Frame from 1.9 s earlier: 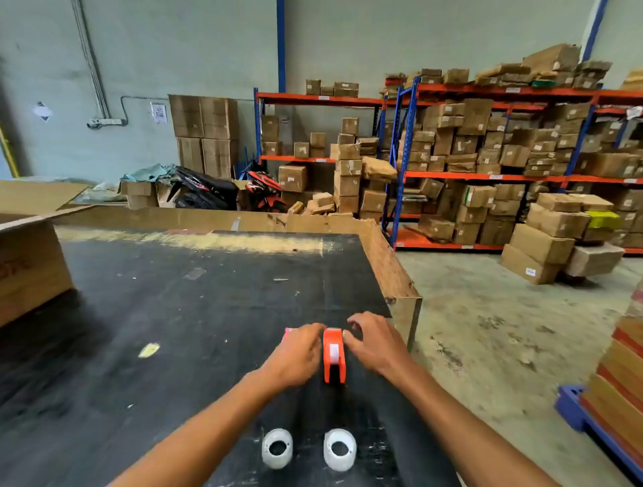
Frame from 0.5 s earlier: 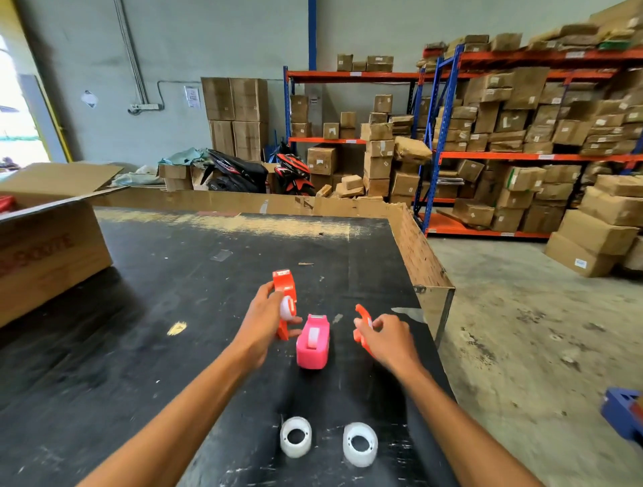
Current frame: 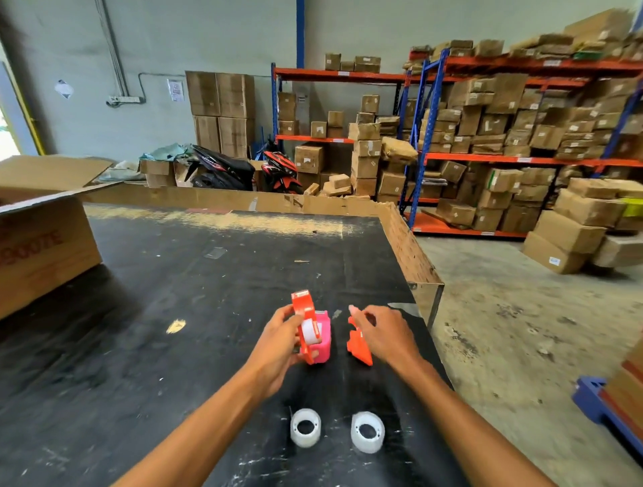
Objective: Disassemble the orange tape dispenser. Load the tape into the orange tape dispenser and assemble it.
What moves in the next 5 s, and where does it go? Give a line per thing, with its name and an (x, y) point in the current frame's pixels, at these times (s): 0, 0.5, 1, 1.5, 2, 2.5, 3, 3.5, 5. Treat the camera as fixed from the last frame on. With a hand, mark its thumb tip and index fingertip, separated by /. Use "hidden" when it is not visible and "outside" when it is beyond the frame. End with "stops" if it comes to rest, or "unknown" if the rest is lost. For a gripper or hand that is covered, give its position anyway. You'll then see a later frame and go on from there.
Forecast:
orange tape dispenser body: (304, 323) (347, 361) (323, 389) (309, 372) (333, 345) (300, 343) (334, 346) (363, 351) (351, 327)
orange dispenser side plate: (359, 342) (357, 341) (355, 339) (355, 339) (355, 339) (355, 335) (362, 344) (386, 356) (367, 337)
empty white tape roll: (310, 331) (390, 383) (418, 435) (421, 446) stops
clear tape roll: (368, 432) (368, 432) (368, 432) (341, 380) (345, 360) (310, 354) (342, 356) (367, 361) (352, 342)
left hand: (307, 312)/(312, 307) (346, 347)/(354, 341) (321, 379)/(332, 377) (313, 361)/(315, 357) (336, 341)/(338, 341) (303, 337)/(303, 335) (334, 340)/(340, 342) (363, 343)/(366, 344) (345, 314)/(361, 307)
right hand: (351, 307)/(358, 327) (375, 382)/(380, 382) (374, 438)/(388, 398) (339, 383)/(342, 352) (344, 352)/(342, 332) (349, 341)/(357, 329) (357, 349)/(353, 326) (377, 356)/(373, 333) (363, 323)/(364, 294)

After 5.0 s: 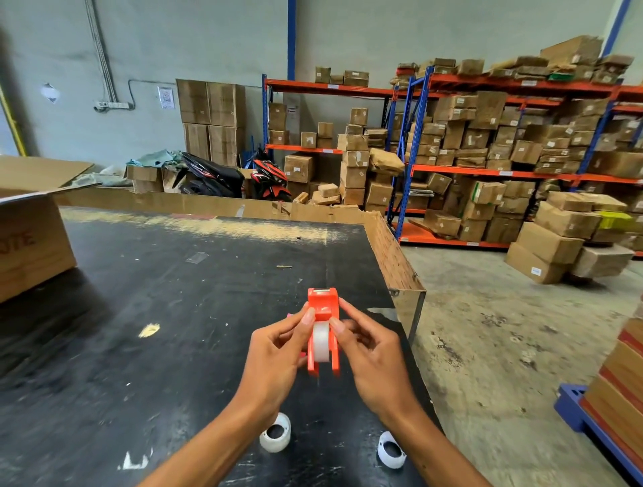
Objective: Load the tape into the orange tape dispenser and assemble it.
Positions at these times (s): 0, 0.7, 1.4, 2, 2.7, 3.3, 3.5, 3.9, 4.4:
orange tape dispenser body: (320, 326) (323, 325) (322, 323) (315, 322) (314, 332) (312, 337) (316, 343) (324, 325) (332, 336)
orange dispenser side plate: (335, 335) (338, 336) (337, 333) (327, 335) (325, 342) (321, 346) (325, 351) (338, 329) (343, 340)
clear tape roll: (320, 341) (326, 340) (328, 334) (321, 338) (319, 347) (314, 355) (316, 360) (329, 331) (338, 341)
left hand: (314, 313)/(330, 306) (317, 321)/(326, 302) (317, 321)/(318, 300) (312, 323)/(317, 298) (310, 330)/(319, 305) (308, 339)/(317, 305) (312, 343)/(322, 314) (319, 315)/(322, 318) (330, 332)/(339, 344)
right hand: (332, 322)/(333, 293) (335, 319)/(322, 307) (335, 312)/(325, 301) (316, 326)/(315, 315) (326, 300)/(328, 300) (321, 298)/(325, 299) (322, 304)/(325, 307) (340, 307)/(327, 320) (343, 329)/(337, 341)

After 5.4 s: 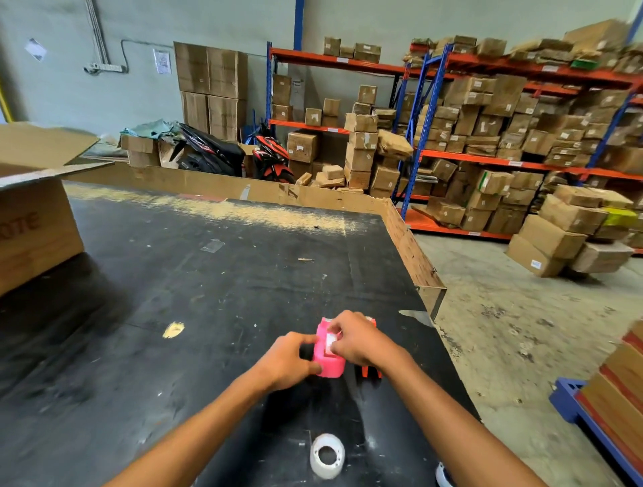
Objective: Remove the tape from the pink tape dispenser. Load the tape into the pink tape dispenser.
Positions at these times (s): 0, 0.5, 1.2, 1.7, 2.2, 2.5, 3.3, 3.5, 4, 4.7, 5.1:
empty white tape roll: (331, 343) (325, 343) (341, 355) (362, 405) (376, 430) (386, 464) hidden hidden hidden (391, 469) (391, 469)
clear tape roll: (327, 456) (327, 456) (327, 456) (327, 456) (327, 456) (327, 456) (286, 405) (279, 407) (285, 397) (323, 343) (327, 326)
small white dispenser spindle: hidden hidden (335, 356) (359, 406) (335, 467) (317, 452) (270, 415) (268, 409) hidden hidden hidden
left hand: (317, 371)/(331, 348) (328, 364)/(312, 346) (339, 349)/(342, 370) (371, 408)/(378, 411) (350, 449)/(344, 441) (316, 445)/(324, 433) (265, 409)/(274, 405) (264, 406)/(277, 401) (269, 403)/(300, 405) (309, 346)/(342, 363) (318, 325)/(330, 344)
right hand: (338, 347)/(333, 350) (333, 345)/(324, 339) (335, 371)/(332, 334) (365, 420)/(357, 381) (374, 448)/(365, 416) (387, 485)/(368, 434) (280, 427)/(285, 388) (272, 431)/(285, 372) (285, 415)/(285, 386) (319, 352)/(315, 347) (324, 331)/(323, 332)

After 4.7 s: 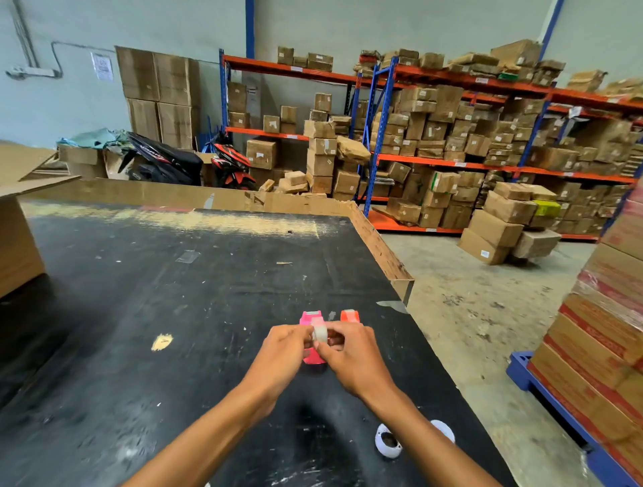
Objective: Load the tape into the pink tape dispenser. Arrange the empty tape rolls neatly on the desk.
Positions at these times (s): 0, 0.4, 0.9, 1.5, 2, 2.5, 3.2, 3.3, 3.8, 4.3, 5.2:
left hand: (308, 336)/(341, 346) (310, 319)/(322, 335) (314, 345)/(322, 332) (317, 340)/(312, 322) (319, 342)/(315, 325) (320, 343)/(319, 328) (322, 341)/(310, 327) (321, 341)/(310, 326) (318, 343)/(308, 327) (322, 344)/(313, 328) (388, 403)/(377, 377)
right hand: (315, 342)/(310, 339) (316, 324)/(315, 326) (319, 323)/(313, 310) (314, 328)/(312, 340) (312, 330)/(314, 316) (314, 333)/(312, 324) (310, 304)/(314, 307) (309, 307)/(314, 309) (310, 313)/(312, 312) (308, 315)/(312, 315) (405, 366)/(410, 368)

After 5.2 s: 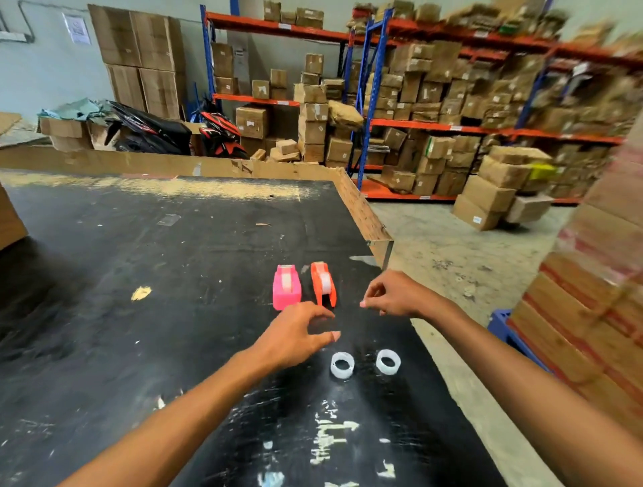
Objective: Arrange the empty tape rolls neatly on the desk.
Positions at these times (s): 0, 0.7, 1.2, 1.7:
empty white tape roll: (388, 362) (336, 354) (252, 302) (251, 302)
empty white tape roll: (343, 365) (271, 354) (204, 302) (217, 304)
left hand: (339, 333)/(333, 314) (277, 358)/(282, 347) (205, 302)/(209, 291) (217, 306)/(212, 282)
right hand: (360, 304)/(365, 307) (322, 368)/(323, 351) (244, 303)/(242, 295) (244, 304)/(241, 290)

